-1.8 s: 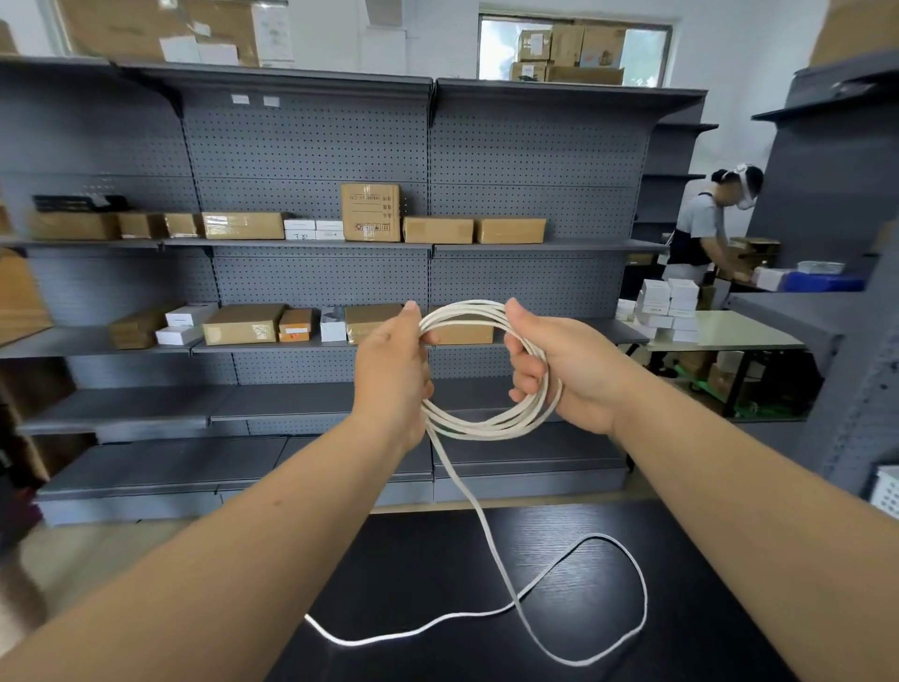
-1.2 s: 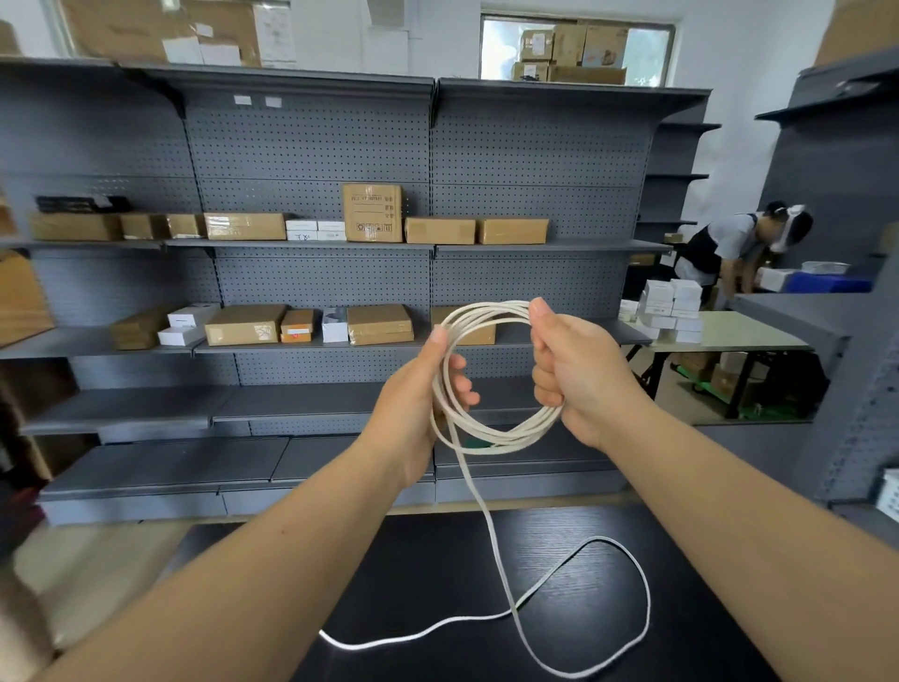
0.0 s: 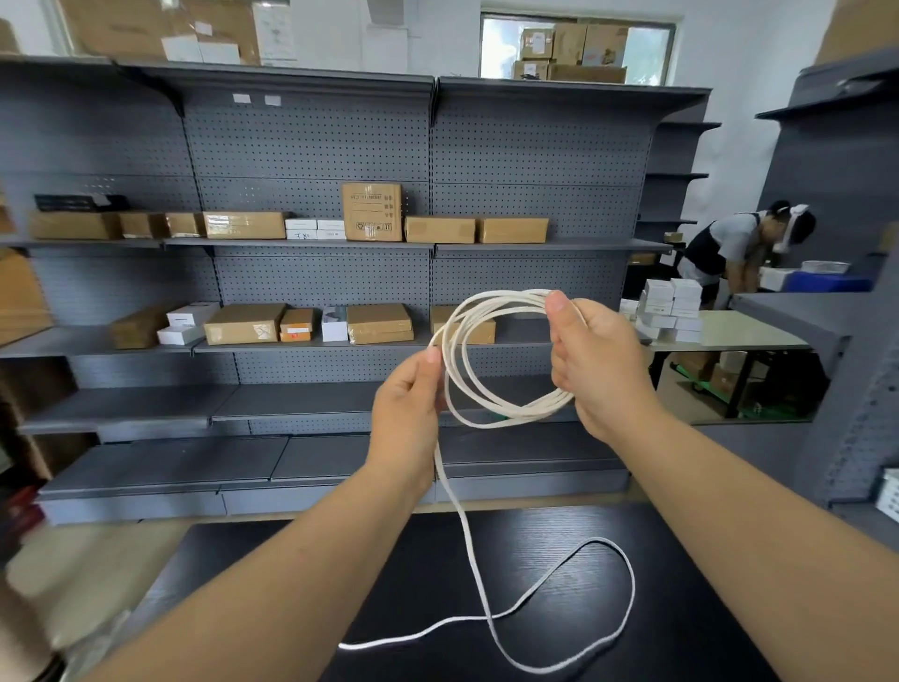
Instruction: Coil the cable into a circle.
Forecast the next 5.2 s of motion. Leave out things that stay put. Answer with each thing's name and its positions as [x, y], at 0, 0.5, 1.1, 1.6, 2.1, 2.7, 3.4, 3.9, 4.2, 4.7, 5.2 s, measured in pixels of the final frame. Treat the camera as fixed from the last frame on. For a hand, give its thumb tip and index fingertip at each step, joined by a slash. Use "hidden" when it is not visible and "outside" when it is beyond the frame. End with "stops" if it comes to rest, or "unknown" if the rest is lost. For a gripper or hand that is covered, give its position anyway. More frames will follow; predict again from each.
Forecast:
white cable with green plug: [506, 360] [505, 372] [506, 344] [503, 400] [514, 387] [514, 374] [522, 364] [517, 363] [499, 371] [481, 434] [488, 453]
left hand: [434, 349]/[466, 356] [409, 315]/[442, 314] [430, 331]/[462, 327] [469, 321]/[495, 352] [474, 326]/[478, 342] [457, 333]/[488, 342] [480, 364]/[495, 362] [467, 348]/[478, 350] [415, 322]/[446, 358] [491, 332]/[469, 298] [482, 320]/[502, 351]
right hand: [549, 291]/[565, 339] [549, 306]/[565, 353] [571, 281]/[579, 335] [525, 324]/[526, 373] [519, 323]/[546, 365] [560, 303]/[563, 350] [607, 303]/[594, 351] [604, 316]/[580, 363] [570, 347]/[538, 384] [489, 344]/[475, 370] [512, 355]/[507, 405]

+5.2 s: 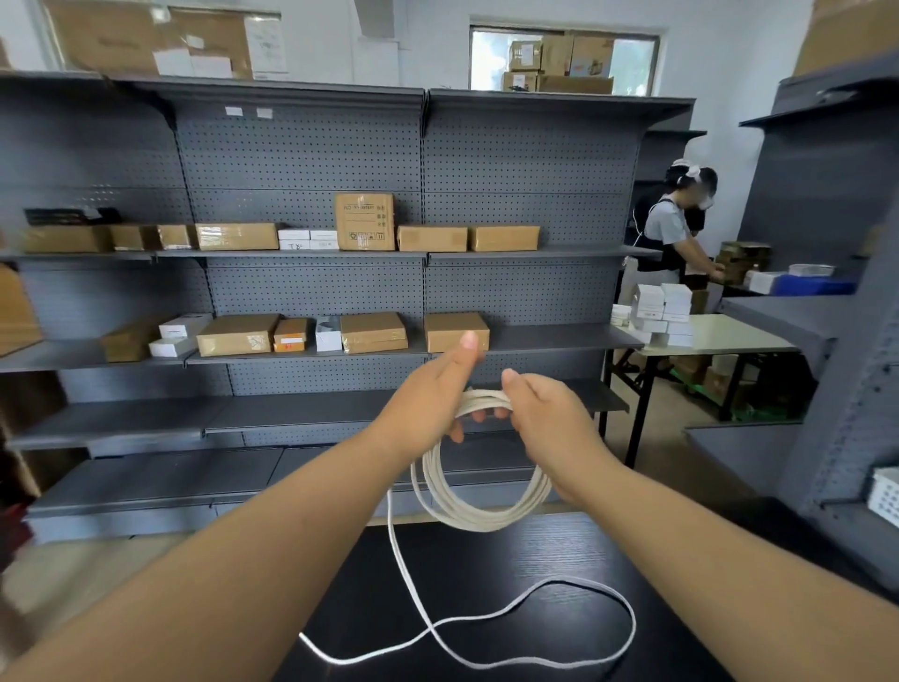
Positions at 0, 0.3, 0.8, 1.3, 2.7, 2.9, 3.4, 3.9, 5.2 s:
white cable with green plug: [482, 461] [501, 401] [479, 424] [482, 446] [487, 388] [475, 391] [481, 416] [512, 369] [515, 364]
left hand: [474, 331]/[494, 360] [478, 392]/[486, 407] [471, 359]/[477, 376] [485, 370]/[477, 407] [465, 325]/[445, 351] [461, 319]/[443, 342] [496, 345]/[472, 363] [483, 386]/[480, 396] [442, 319]/[486, 334]
right hand: [504, 364]/[499, 413] [569, 334]/[550, 368] [533, 301]/[514, 298] [493, 380]/[485, 397] [508, 352]/[537, 322] [501, 371]/[546, 317] [496, 351]/[493, 368] [538, 309]/[535, 319] [564, 311]/[552, 328]

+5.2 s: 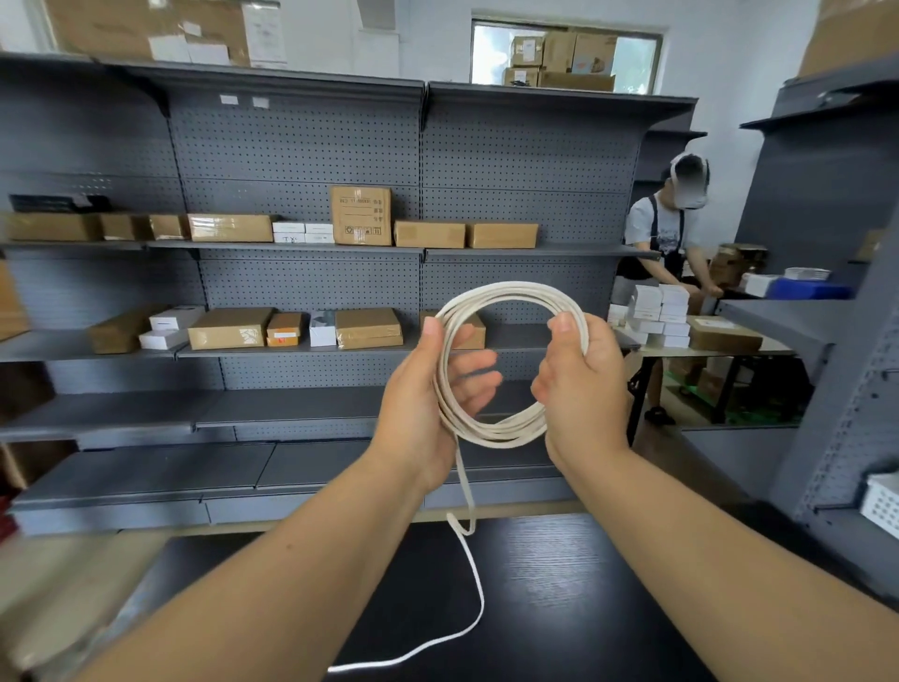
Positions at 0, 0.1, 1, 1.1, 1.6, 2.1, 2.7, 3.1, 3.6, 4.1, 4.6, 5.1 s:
white cable with green plug: [510, 366] [508, 370] [472, 403] [478, 403] [510, 378] [510, 356] [500, 364] [486, 392] [494, 391] [488, 408] [491, 414] [477, 436]
left hand: [435, 317]/[480, 334] [435, 319]/[474, 343] [454, 290]/[459, 359] [462, 312]/[463, 367] [463, 384]/[466, 396] [453, 346]/[470, 351] [431, 327]/[426, 317] [444, 323]/[465, 321] [456, 307]/[475, 360] [440, 311]/[470, 300] [467, 335]/[478, 325] [477, 363]/[480, 355]
right hand: [562, 311]/[550, 329] [560, 316]/[548, 334] [493, 326]/[485, 357] [499, 321]/[496, 353] [535, 303]/[529, 333] [559, 289]/[544, 316] [566, 317]/[538, 339] [524, 333]/[520, 332] [520, 304]/[499, 317] [521, 315]/[493, 299] [504, 337]/[494, 340] [494, 322]/[468, 387]

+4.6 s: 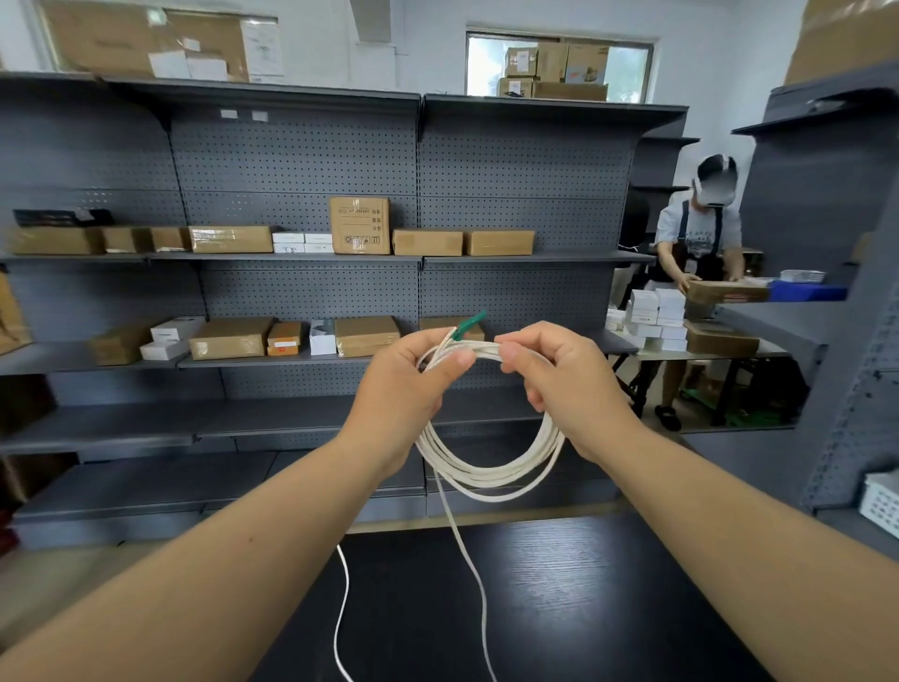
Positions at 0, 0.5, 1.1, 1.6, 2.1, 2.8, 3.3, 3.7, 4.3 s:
white cable with green plug: [490, 418] [477, 439] [485, 412] [466, 424] [482, 432] [492, 404] [479, 403] [447, 403] [464, 418]
left hand: [466, 341]/[476, 332] [475, 369]/[479, 361] [442, 353]/[462, 366] [463, 343]/[461, 364] [446, 385]/[457, 401] [440, 371]/[451, 371] [429, 348]/[450, 368] [439, 339]/[440, 341] [455, 357]/[461, 368]
right hand: [501, 343]/[492, 346] [492, 328]/[467, 392] [512, 323]/[506, 360] [491, 352]/[471, 338] [492, 364]/[485, 371] [530, 335]/[518, 343] [542, 356]/[516, 370] [487, 354]/[491, 322] [481, 362]/[476, 378]

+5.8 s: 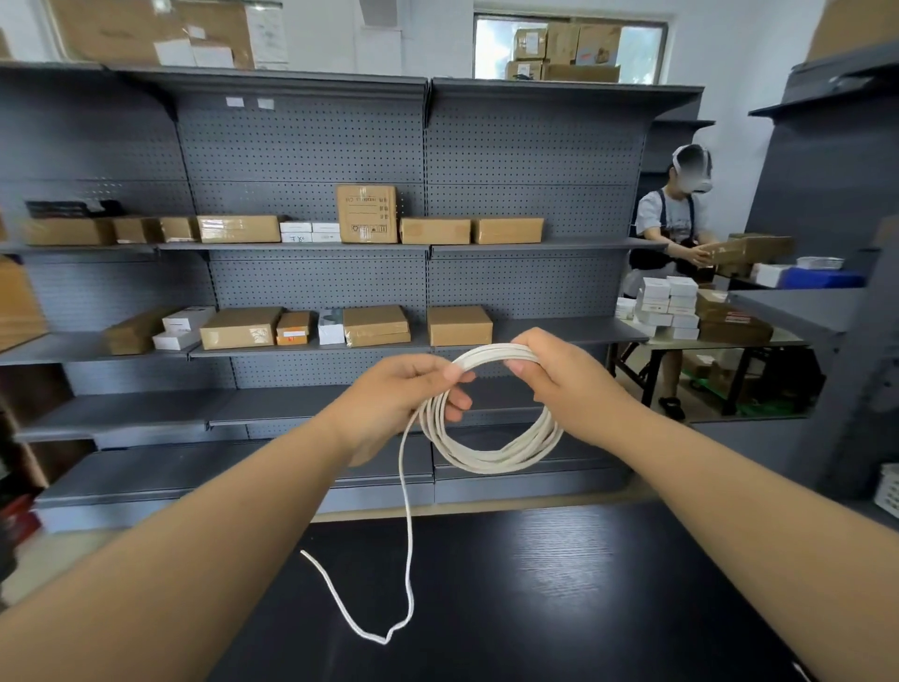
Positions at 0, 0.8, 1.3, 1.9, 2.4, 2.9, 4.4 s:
white cable with green plug: [492, 408] [515, 388] [512, 376] [512, 362] [495, 380] [498, 408] [518, 372]
left hand: [461, 369]/[475, 381] [434, 363]/[445, 372] [439, 341]/[463, 352] [453, 346]/[471, 367] [461, 323]/[453, 343] [480, 362]/[470, 333] [446, 351]/[468, 362]
right hand: [507, 357]/[505, 363] [537, 338]/[531, 343] [549, 324]/[539, 337] [562, 327]/[548, 337] [532, 332]/[539, 305] [514, 342]/[507, 334] [570, 321]/[561, 329]

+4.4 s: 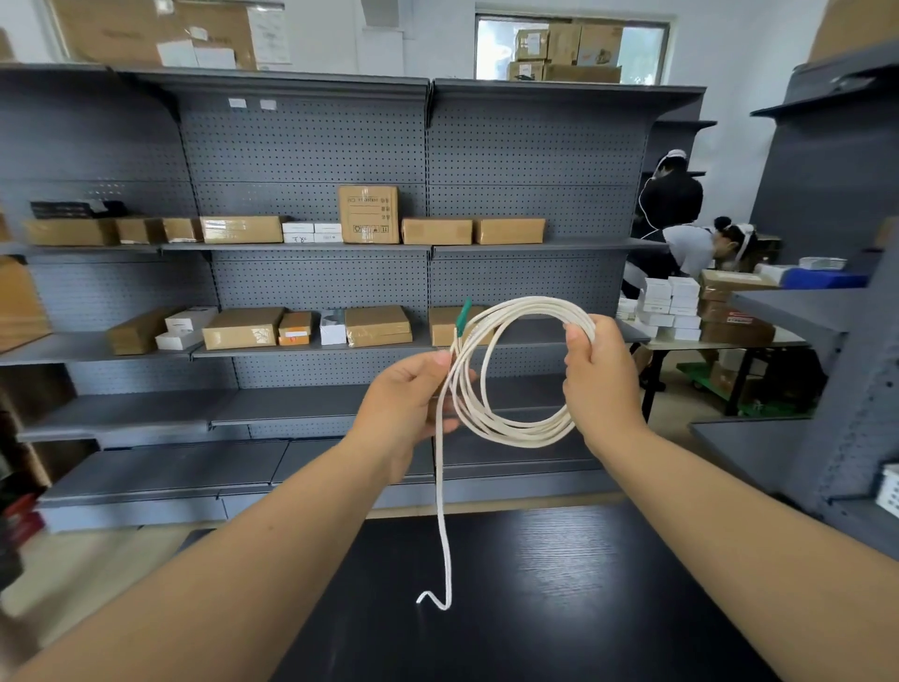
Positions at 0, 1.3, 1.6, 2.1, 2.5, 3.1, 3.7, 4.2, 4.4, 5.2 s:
white cable with green plug: [521, 373] [526, 371] [503, 370] [483, 425] [492, 431] [500, 403] [475, 435] [489, 427] [490, 410] [476, 419]
left hand: [449, 352]/[471, 362] [481, 357]/[483, 362] [446, 334]/[450, 348] [474, 370]/[459, 371] [481, 377]/[469, 379] [471, 385]/[467, 402] [474, 380]/[450, 386] [471, 401]/[454, 417] [470, 387]/[454, 406] [466, 362]/[446, 363]
right hand: [573, 322]/[563, 330] [585, 332]/[571, 341] [546, 355]/[543, 352] [497, 379]/[500, 306] [495, 373]/[499, 382] [537, 350]/[528, 340] [502, 396]/[509, 364] [513, 370]/[511, 377] [528, 358]/[523, 366] [496, 371]/[489, 354]

